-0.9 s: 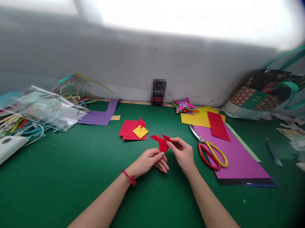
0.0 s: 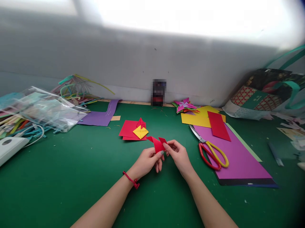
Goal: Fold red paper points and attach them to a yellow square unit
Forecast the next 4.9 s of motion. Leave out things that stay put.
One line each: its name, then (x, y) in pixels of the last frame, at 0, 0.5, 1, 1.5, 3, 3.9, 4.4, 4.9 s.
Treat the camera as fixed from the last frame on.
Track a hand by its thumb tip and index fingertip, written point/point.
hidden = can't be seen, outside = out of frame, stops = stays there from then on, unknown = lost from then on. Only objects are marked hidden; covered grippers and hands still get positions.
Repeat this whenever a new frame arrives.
red folded paper point: (158, 145) (159, 145) (157, 152) (155, 149) (155, 152) (163, 157) (161, 149) (161, 151)
left hand: (163, 152)/(163, 159) (164, 153)/(164, 161) (160, 146)/(161, 150) (157, 144)/(157, 147) (157, 144)/(157, 149) (160, 147)/(160, 145) (157, 144)/(160, 142) (159, 146)/(160, 147)
right hand: (165, 145)/(166, 147) (167, 145)/(167, 153) (165, 148)/(165, 157) (161, 150)/(161, 156) (161, 150)/(164, 160) (166, 148)/(162, 146) (169, 150)/(161, 149) (172, 153)/(163, 151)

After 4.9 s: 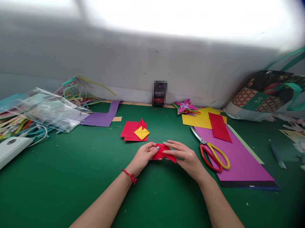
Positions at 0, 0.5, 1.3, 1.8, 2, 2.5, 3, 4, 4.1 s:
red folded paper point: (163, 152) (162, 156) (162, 150) (165, 147) (165, 147) (167, 146) (166, 145) (165, 147) (165, 147)
left hand: (160, 147)/(162, 148) (162, 150)/(164, 151) (163, 149)/(163, 150) (165, 151)/(167, 154) (165, 152)/(164, 157) (166, 152)/(168, 155) (166, 152)/(167, 157) (164, 150)/(166, 156) (165, 150)/(166, 156)
right hand: (173, 154)/(164, 152) (171, 156)/(165, 156) (166, 148)/(166, 149) (170, 146)/(170, 144) (170, 146)/(169, 144) (171, 145)/(174, 138) (171, 144)/(171, 141) (170, 148)/(171, 148) (170, 148)/(171, 148)

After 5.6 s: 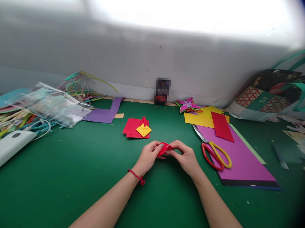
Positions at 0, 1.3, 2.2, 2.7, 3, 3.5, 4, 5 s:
red folded paper point: (164, 148) (167, 142) (168, 142) (168, 142) (169, 143) (169, 143) (171, 141) (172, 142)
left hand: (163, 144)/(166, 146) (167, 150)/(167, 144) (163, 144)/(166, 145) (163, 144)/(166, 146) (162, 144)/(165, 147) (163, 144)/(166, 148) (162, 144)/(165, 147) (168, 150)/(170, 158)
right hand: (169, 150)/(168, 150) (174, 142)/(173, 146) (170, 146)/(170, 148) (169, 144)/(174, 139) (169, 144)/(172, 140) (169, 145)/(172, 147) (172, 143)/(175, 145) (175, 142)/(174, 137)

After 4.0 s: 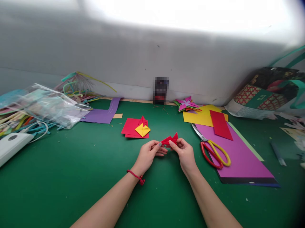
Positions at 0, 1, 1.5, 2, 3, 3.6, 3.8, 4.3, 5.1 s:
left hand: (161, 143)/(164, 146) (167, 150)/(169, 157) (166, 149)/(169, 157) (164, 147)/(166, 156) (163, 145)/(164, 154) (165, 146)/(165, 154) (165, 146)/(166, 154) (166, 148)/(167, 156) (168, 151)/(167, 157)
right hand: (171, 142)/(174, 144) (174, 141)/(173, 136) (173, 141)/(173, 137) (173, 141)/(173, 138) (167, 145)/(170, 141) (168, 145)/(170, 138) (169, 144)/(171, 137) (170, 144)/(171, 149) (170, 144)/(171, 150)

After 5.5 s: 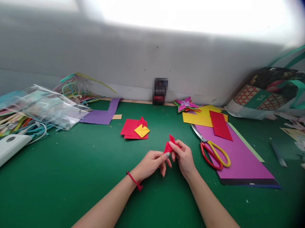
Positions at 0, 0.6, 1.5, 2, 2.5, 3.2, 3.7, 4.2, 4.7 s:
left hand: (169, 153)/(172, 167) (169, 153)/(172, 168) (168, 152)/(169, 164) (168, 152)/(169, 161) (167, 151)/(168, 160) (167, 151)/(175, 167) (169, 154)/(175, 164) (170, 154)/(174, 163) (167, 152)/(169, 157)

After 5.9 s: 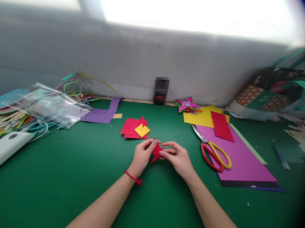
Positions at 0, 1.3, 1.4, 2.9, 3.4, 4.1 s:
red folded paper point: (157, 151) (156, 151) (156, 151) (160, 144) (161, 150) (177, 141)
left hand: (157, 142)/(161, 143) (150, 138)/(158, 140) (153, 139)/(156, 141) (158, 142)/(159, 139) (160, 146)/(165, 147) (141, 131)/(136, 125)
right hand: (163, 151)/(163, 145) (162, 153)/(164, 150) (163, 152)/(165, 150) (166, 148)/(168, 145) (164, 151)/(163, 147) (179, 140)/(178, 135)

